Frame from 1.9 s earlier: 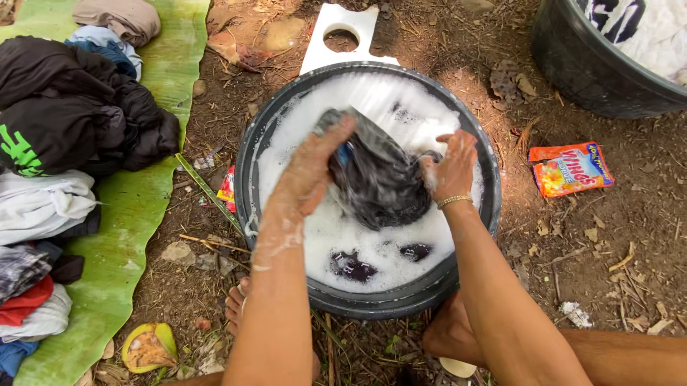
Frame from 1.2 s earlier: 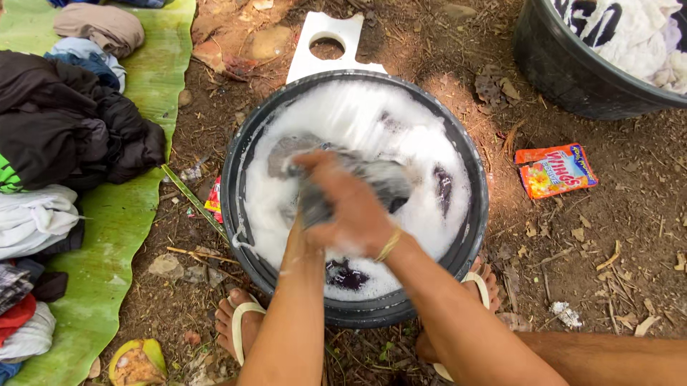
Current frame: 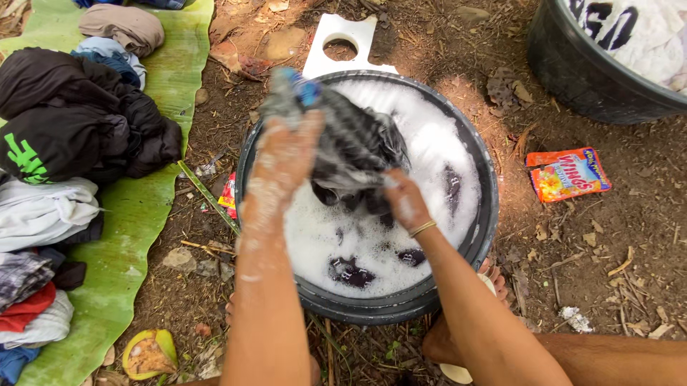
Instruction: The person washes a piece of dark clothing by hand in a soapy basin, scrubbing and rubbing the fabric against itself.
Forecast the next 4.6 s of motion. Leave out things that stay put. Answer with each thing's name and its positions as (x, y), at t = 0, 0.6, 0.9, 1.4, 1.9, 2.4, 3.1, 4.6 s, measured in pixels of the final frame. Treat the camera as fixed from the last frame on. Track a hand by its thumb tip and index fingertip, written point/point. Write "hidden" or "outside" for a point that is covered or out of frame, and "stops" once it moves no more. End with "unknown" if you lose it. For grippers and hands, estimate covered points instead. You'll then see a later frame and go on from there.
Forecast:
dark gray garment with blue patch: (346, 145) (356, 168) (358, 168) (362, 173) (349, 171) (334, 176) (357, 184) (353, 164)
left hand: (323, 121)/(312, 125) (339, 184)/(349, 177) (360, 168)/(370, 165) (330, 153)/(340, 145) (335, 165)/(347, 159) (286, 145)/(303, 148) (347, 154)/(350, 161) (351, 161)/(365, 169)
right hand: (376, 183)/(374, 184) (353, 184)/(358, 182) (387, 154)/(386, 165) (381, 188)/(387, 158) (369, 174)/(367, 144) (362, 172)/(349, 138) (375, 163)/(388, 144) (355, 162)/(356, 170)

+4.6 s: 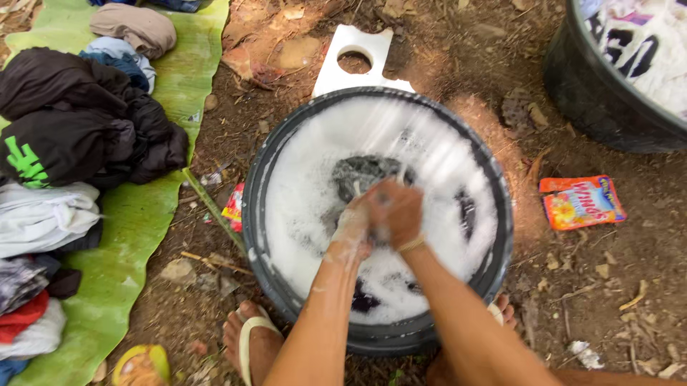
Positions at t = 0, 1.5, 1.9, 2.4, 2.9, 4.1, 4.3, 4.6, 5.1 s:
dark gray garment with blue patch: (368, 188) (360, 191) (360, 200) (388, 224) (383, 187) (373, 196) (378, 200) (362, 204) (369, 211)
left hand: (365, 184)/(379, 192) (318, 186)/(299, 177) (316, 178)/(321, 176) (377, 193)/(382, 193) (377, 142)/(371, 135) (381, 207)/(389, 202) (372, 183)/(382, 181) (342, 208)/(338, 201) (341, 185)/(366, 191)
right hand: (371, 187)/(372, 195) (385, 197)/(388, 199) (389, 195)/(401, 191) (350, 209)/(352, 216) (421, 173)/(427, 179) (368, 203)/(375, 206) (405, 182)/(420, 178) (388, 219)/(397, 198) (318, 246)/(332, 239)

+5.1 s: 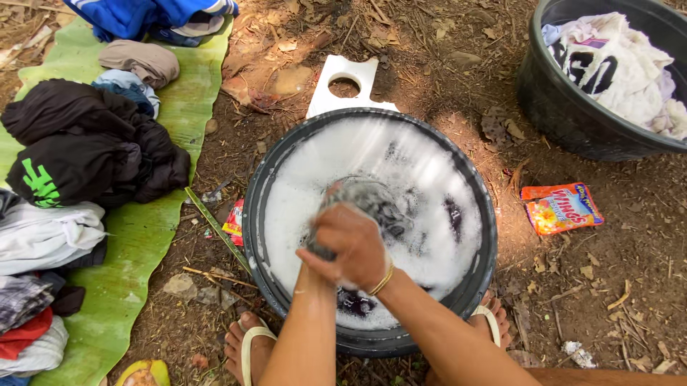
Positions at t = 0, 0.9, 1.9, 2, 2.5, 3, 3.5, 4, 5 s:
dark gray garment with blue patch: (360, 214) (361, 203) (363, 210) (345, 191) (363, 200) (375, 197) (343, 170) (348, 211) (356, 205)
left hand: (334, 193)/(357, 199) (350, 191)/(351, 200) (327, 165)/(342, 169) (302, 158)/(320, 159) (328, 158)/(322, 153) (370, 176)/(371, 174) (278, 141)/(301, 132) (375, 195)/(384, 199) (313, 170)/(333, 174)
right hand: (314, 245)/(327, 238) (385, 219)/(397, 206) (386, 173)/(393, 171) (409, 168)/(417, 169) (402, 196)/(398, 188) (407, 170)/(405, 167) (430, 166)/(420, 150) (341, 218)/(345, 212) (366, 207)/(366, 189)

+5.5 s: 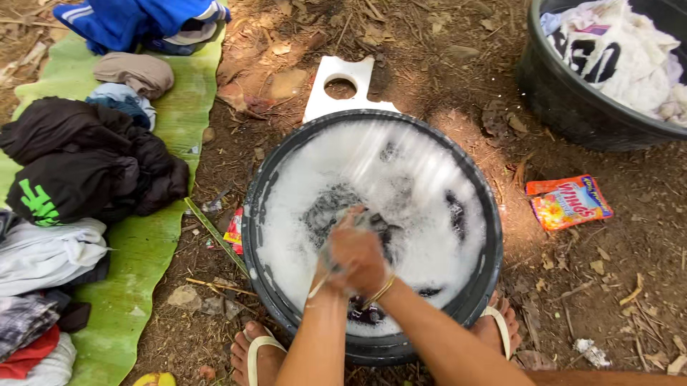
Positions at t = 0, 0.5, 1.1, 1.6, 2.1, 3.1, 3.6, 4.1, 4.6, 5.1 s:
dark gray garment with blue patch: (346, 223) (364, 217) (354, 220) (368, 238) (356, 220) (369, 223) (349, 224) (372, 237) (354, 212) (341, 223)
left hand: (358, 213)/(370, 210) (341, 214)/(333, 219) (334, 224)/(353, 223) (345, 202)/(358, 208) (318, 194)/(330, 192) (332, 190)/(347, 191) (295, 194)/(310, 193) (364, 215)/(376, 215) (298, 194)/(326, 193) (264, 205)/(293, 194)
right hand: (328, 250)/(342, 248) (384, 220)/(404, 194) (320, 247)/(335, 250) (390, 190)/(395, 205) (398, 215)/(406, 205) (409, 185)/(414, 192) (406, 193)/(403, 196) (354, 210)/(364, 218) (403, 189)/(411, 193) (387, 195)/(380, 184)

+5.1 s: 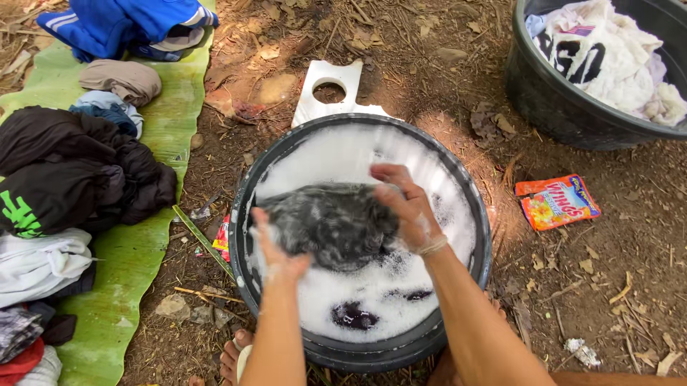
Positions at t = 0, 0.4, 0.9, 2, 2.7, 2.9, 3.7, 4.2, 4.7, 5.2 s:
dark gray garment with blue patch: (331, 225) (353, 230) (347, 214) (352, 189) (337, 231) (335, 230) (343, 222) (345, 244) (352, 221) (331, 221)
left hand: (252, 208)/(283, 196) (350, 207)/(364, 208) (291, 192)/(312, 187) (319, 201)/(337, 185) (348, 207)/(362, 207) (342, 208)/(356, 204) (283, 187)/(311, 186) (341, 211)/(353, 210) (323, 190)/(320, 198) (257, 195)/(296, 177)
right hand: (376, 197)/(369, 185) (329, 229)/(329, 222) (405, 179)/(405, 188) (392, 208)/(393, 199) (336, 228)/(339, 225) (329, 237)/(340, 231) (390, 217)/(384, 200) (326, 221)/(336, 218) (398, 210)/(414, 206) (403, 225)/(403, 229)

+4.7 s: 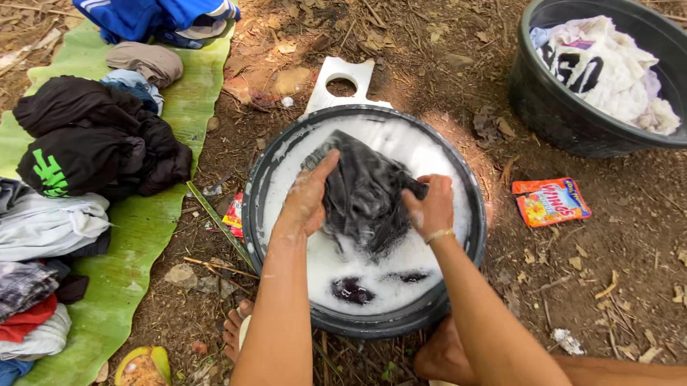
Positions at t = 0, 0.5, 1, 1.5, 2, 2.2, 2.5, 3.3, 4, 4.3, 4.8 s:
dark gray garment with blue patch: (363, 195) (345, 189) (356, 219) (377, 205) (349, 197) (346, 202) (348, 210) (363, 211) (350, 196) (340, 209) (362, 197)
left hand: (340, 159)/(334, 172) (287, 151)/(318, 143) (365, 203)/(381, 204) (342, 171)/(359, 173) (303, 163)/(329, 165) (322, 185)/(343, 185) (362, 194)/(377, 194) (337, 182)/(345, 192) (348, 188)/(376, 193) (353, 186)/(375, 189) (321, 180)/(331, 182)
right hand: (405, 189)/(420, 187) (409, 202)/(408, 207) (353, 215)/(362, 210) (423, 185)/(426, 192) (409, 215)/(413, 199) (368, 210)/(370, 204) (359, 208)/(365, 211) (415, 210)/(432, 193) (348, 218)/(365, 215) (343, 220)/(358, 229) (440, 185)/(446, 192)

